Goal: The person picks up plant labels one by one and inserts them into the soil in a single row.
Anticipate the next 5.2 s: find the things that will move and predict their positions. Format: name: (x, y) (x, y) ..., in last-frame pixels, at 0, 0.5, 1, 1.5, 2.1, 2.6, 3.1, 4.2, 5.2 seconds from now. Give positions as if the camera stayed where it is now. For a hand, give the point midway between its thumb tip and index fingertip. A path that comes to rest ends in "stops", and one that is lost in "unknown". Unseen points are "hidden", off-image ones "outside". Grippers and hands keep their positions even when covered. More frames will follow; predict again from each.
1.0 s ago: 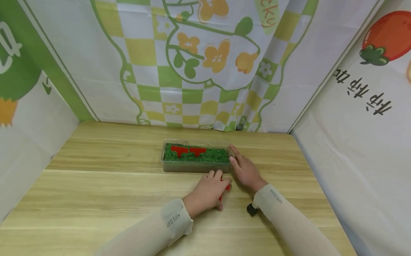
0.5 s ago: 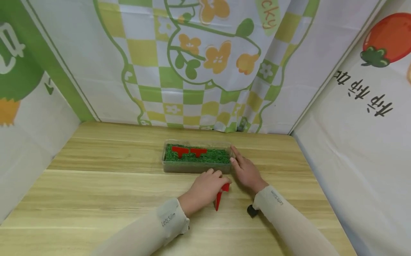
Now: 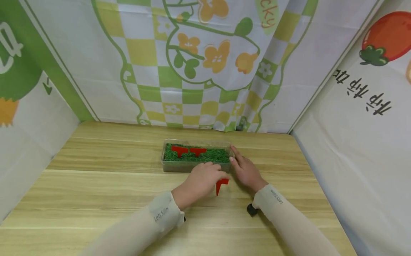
red T-shaped plant label: (220, 184) (220, 170) (221, 157) (222, 150) (223, 148) (226, 148) (224, 151) (221, 153) (221, 153)
left hand: (216, 178) (217, 165) (218, 152) (219, 144) (219, 145) (221, 146) (220, 148) (214, 149) (168, 145)

